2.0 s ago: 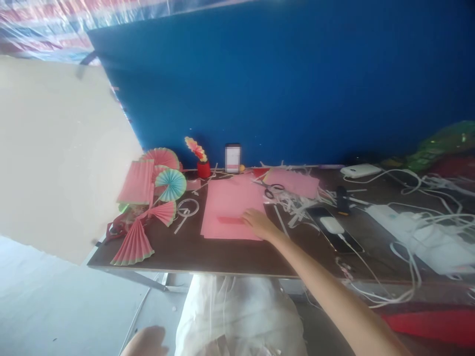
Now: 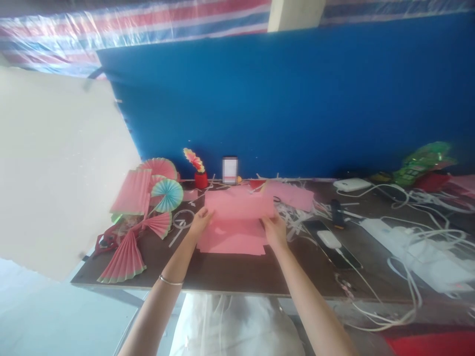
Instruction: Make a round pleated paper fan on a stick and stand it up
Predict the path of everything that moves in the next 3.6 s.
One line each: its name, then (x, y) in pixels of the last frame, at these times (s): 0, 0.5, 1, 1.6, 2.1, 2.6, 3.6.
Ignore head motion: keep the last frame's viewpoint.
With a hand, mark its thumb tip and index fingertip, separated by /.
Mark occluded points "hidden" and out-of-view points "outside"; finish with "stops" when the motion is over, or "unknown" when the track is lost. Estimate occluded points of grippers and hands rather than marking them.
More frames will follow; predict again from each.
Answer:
pink paper sheet: (239, 206) (237, 209) (235, 211) stops
left hand: (214, 209)/(214, 211) (212, 210)/(211, 212) (212, 212)/(205, 200) (211, 212)/(207, 205) stops

